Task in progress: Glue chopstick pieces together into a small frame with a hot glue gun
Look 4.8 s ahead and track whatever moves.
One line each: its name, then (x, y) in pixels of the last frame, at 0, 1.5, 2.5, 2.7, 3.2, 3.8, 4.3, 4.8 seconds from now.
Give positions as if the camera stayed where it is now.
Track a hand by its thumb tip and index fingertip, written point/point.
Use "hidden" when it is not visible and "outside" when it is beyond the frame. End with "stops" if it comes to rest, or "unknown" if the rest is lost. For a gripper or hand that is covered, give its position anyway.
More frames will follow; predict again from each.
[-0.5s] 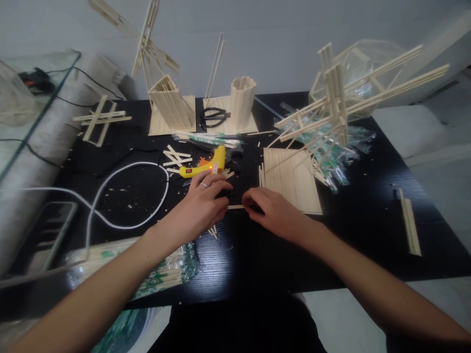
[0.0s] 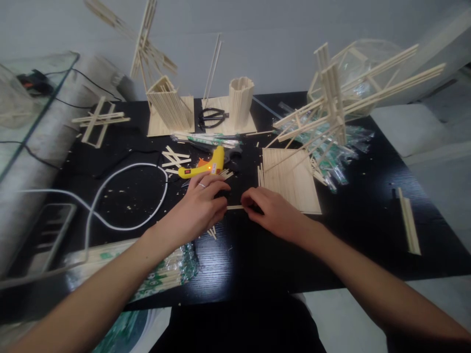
pair of short chopstick pieces: (235, 207) (236, 199) (235, 196) (234, 197) (236, 193) (234, 200) (237, 197) hidden
left hand: (227, 205)/(223, 210) (226, 201)/(228, 202) (227, 203)/(230, 192) (225, 200)/(229, 193) (221, 195)/(223, 189) (223, 199)/(228, 190) (205, 179)/(212, 175) (198, 172)/(199, 174)
right hand: (250, 208)/(244, 208) (248, 200)/(243, 195) (245, 200)/(245, 204) (244, 202)/(244, 205) (242, 209)/(243, 200) (240, 206)/(237, 210) (241, 203)/(241, 208) (240, 205)/(240, 206)

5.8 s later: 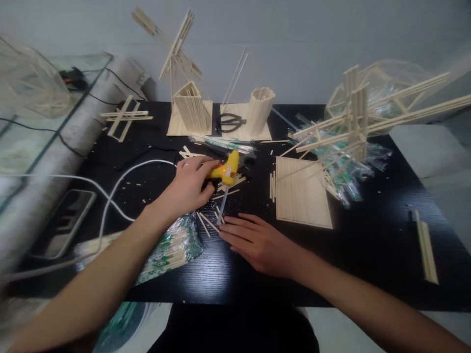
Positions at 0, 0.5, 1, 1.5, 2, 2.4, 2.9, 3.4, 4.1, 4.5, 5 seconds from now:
yellow hot glue gun: (227, 170) (228, 169) (228, 169) (227, 164) (214, 160) (211, 160) (220, 169) (229, 174) (235, 179) (238, 182) (239, 182)
short chopstick piece: (223, 224) (223, 222) (232, 222) (233, 221) (233, 220) (237, 223) hidden hidden hidden hidden hidden
left hand: (210, 183)/(220, 164) (212, 180)/(219, 165) (214, 180)/(218, 165) (212, 174)/(217, 161) (207, 171)/(209, 158) (210, 168)/(207, 161) (227, 178)/(221, 178) (245, 191)/(234, 184) (249, 198)/(240, 186) stops
right hand: (234, 246)/(218, 236) (236, 237)/(227, 233) (248, 222)/(241, 223) (247, 219)/(240, 219) (247, 219)/(241, 221) (250, 219)/(248, 222) (249, 208)/(244, 207) (249, 207)/(246, 212) (248, 212)/(249, 219) stops

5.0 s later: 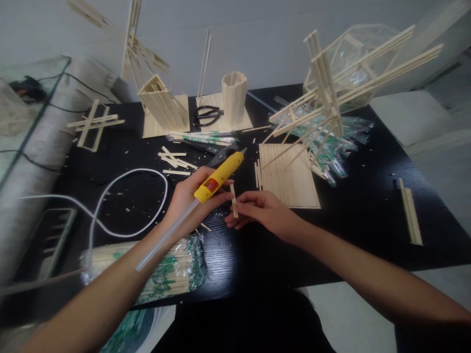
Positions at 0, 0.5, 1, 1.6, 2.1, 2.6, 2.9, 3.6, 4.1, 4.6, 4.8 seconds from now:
yellow hot glue gun: (219, 176) (188, 160) (212, 179) (209, 176) (214, 177) (204, 170) (213, 175) (213, 179) (217, 182) (209, 177) (210, 178)
pair of short chopstick pieces: (234, 201) (230, 203) (232, 201) (235, 198) (235, 200) (231, 204) (235, 207) (239, 192) (238, 194) (235, 201) (236, 202)
left hand: (232, 194)/(225, 181) (204, 167)/(201, 170) (210, 192)/(204, 185) (227, 197)/(219, 196) (231, 198)/(226, 198) (223, 186)/(213, 180) (211, 188)/(204, 178) (227, 198)/(218, 195) (235, 205)/(226, 200) (235, 199)/(220, 185) (236, 200)/(222, 187)
right hand: (232, 206)/(235, 212) (231, 213)/(233, 216) (233, 209)/(233, 205) (230, 207)/(235, 202) (232, 206)/(235, 201) (229, 213)/(235, 201) (231, 215)/(238, 199) (236, 201)/(240, 194) (234, 204)/(238, 198) (232, 210)/(235, 205) (233, 209)/(234, 206)

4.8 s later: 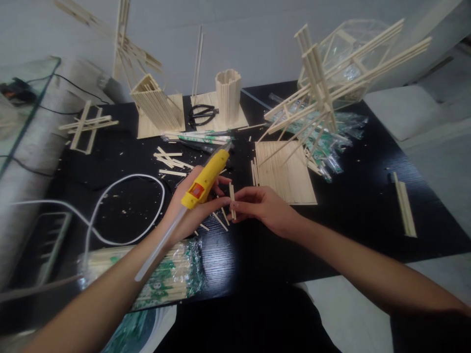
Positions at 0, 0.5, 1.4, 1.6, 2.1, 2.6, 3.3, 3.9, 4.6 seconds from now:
yellow hot glue gun: (206, 177) (208, 181) (197, 171) (198, 170) (199, 169) (199, 168) (202, 168) stops
pair of short chopstick pieces: (233, 201) (234, 204) (224, 211) (224, 211) (224, 211) (224, 211) hidden hidden hidden
short chopstick piece: hidden hidden (233, 203) (237, 192) hidden hidden hidden hidden hidden
left hand: (233, 199)/(218, 186) (233, 201)/(224, 184) (216, 178)/(208, 184) (215, 178)/(208, 180) (212, 177)/(207, 179) (212, 175)/(206, 176) stops
right hand: (230, 208)/(231, 204) (230, 207)/(232, 206) (226, 211)/(229, 195) (235, 200)/(234, 185) (233, 227)/(220, 207) (232, 229)/(213, 203) (223, 238)/(207, 208) (226, 241)/(208, 209) (224, 237)/(210, 206)

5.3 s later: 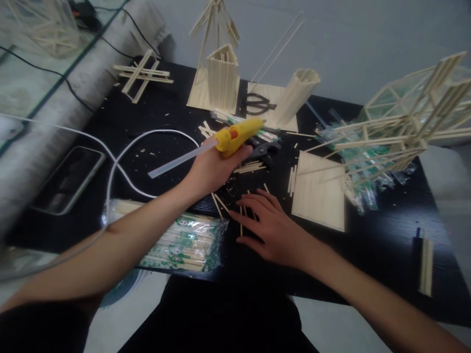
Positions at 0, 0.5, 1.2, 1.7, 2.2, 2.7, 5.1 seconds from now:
yellow hot glue gun: (237, 136) (237, 136) (239, 145) (246, 155) (246, 156) (247, 156) (233, 165)
left hand: (249, 148)/(243, 152) (248, 148)/(245, 144) (255, 162)/(247, 160) (272, 183)/(252, 173) (264, 186)/(252, 175) (268, 183)/(255, 175) (244, 178)/(234, 172)
right hand: (239, 236)/(229, 216) (231, 229)/(216, 199) (252, 207)/(264, 170) (255, 204)/(273, 167) (254, 207)/(275, 164) (259, 204)/(276, 170) (273, 206)/(262, 206)

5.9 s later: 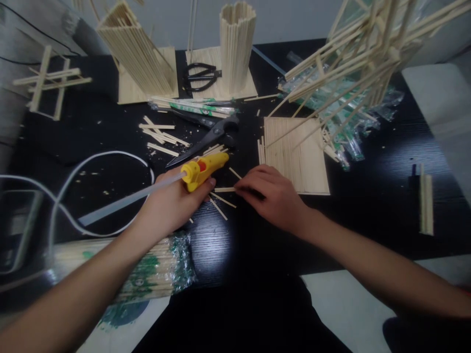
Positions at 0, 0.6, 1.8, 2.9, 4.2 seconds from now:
yellow hot glue gun: (194, 167) (202, 171) (171, 180) (181, 183) (191, 183)

